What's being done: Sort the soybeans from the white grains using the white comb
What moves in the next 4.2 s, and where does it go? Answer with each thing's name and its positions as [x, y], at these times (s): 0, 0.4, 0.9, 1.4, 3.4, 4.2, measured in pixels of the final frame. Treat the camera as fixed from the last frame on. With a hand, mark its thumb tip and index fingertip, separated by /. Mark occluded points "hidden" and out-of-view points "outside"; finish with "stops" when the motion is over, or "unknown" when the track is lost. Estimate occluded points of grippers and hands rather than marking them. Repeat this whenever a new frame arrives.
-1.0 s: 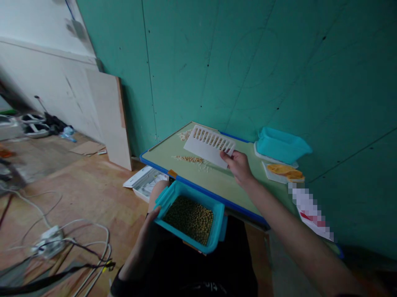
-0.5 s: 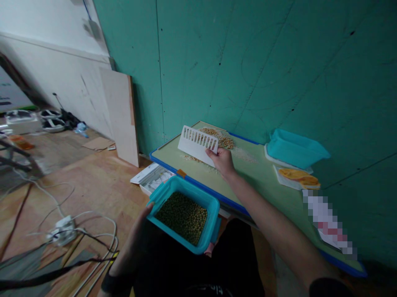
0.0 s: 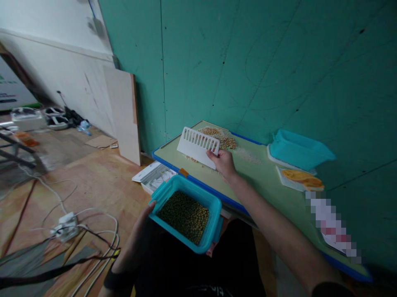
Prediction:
white slotted plastic comb: [198, 147] [195, 147] [195, 150] [196, 163] [194, 152] [192, 154]
teal plastic container with beans: [184, 213] [184, 212] [181, 210] [186, 210] [180, 208] [178, 207]
right hand: [204, 150]/[205, 154] [201, 151]/[203, 155] [201, 154]/[203, 159] [204, 168]/[203, 169] [202, 155]/[203, 160] [201, 158]/[202, 163]

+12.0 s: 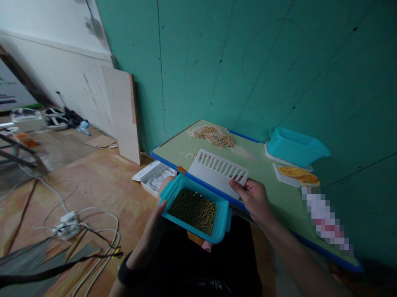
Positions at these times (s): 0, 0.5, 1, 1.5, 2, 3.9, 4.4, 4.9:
white slotted plastic comb: [218, 172] [222, 144] [211, 146] [210, 146] [209, 149] [206, 155] stops
teal plastic container with beans: hidden [189, 206] [189, 208] [189, 208] [189, 208] [188, 208] [179, 204] [180, 205]
right hand: [227, 181]/[227, 186] [230, 148]/[232, 152] [217, 147]/[221, 151] [217, 147]/[222, 152] [216, 151]/[220, 153] [215, 156]/[218, 157] [213, 155]/[216, 158] [215, 157]/[219, 158]

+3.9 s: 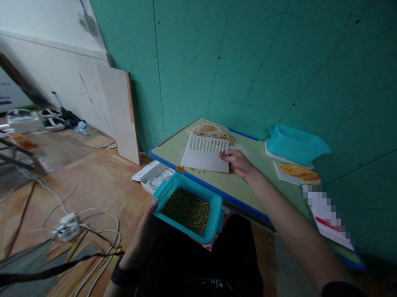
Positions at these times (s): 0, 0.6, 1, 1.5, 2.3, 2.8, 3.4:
white slotted plastic comb: [206, 154] [203, 154] [205, 155] [217, 160] [223, 173] [213, 158] [208, 158]
teal plastic container with beans: [188, 208] [180, 205] [180, 205] [187, 207] [193, 210] [183, 205] [177, 205]
left hand: [159, 199]/[170, 194] [150, 189]/[161, 191] [149, 189]/[159, 187] [158, 190]/[167, 190] [162, 192]/[169, 188] [153, 190]/[163, 188] [145, 190]/[158, 192]
right hand: [215, 155]/[218, 156] [213, 155]/[216, 157] [215, 157]/[219, 158] [229, 160]/[230, 162] [234, 180]/[232, 181] [220, 162]/[220, 166] [215, 162]/[215, 167]

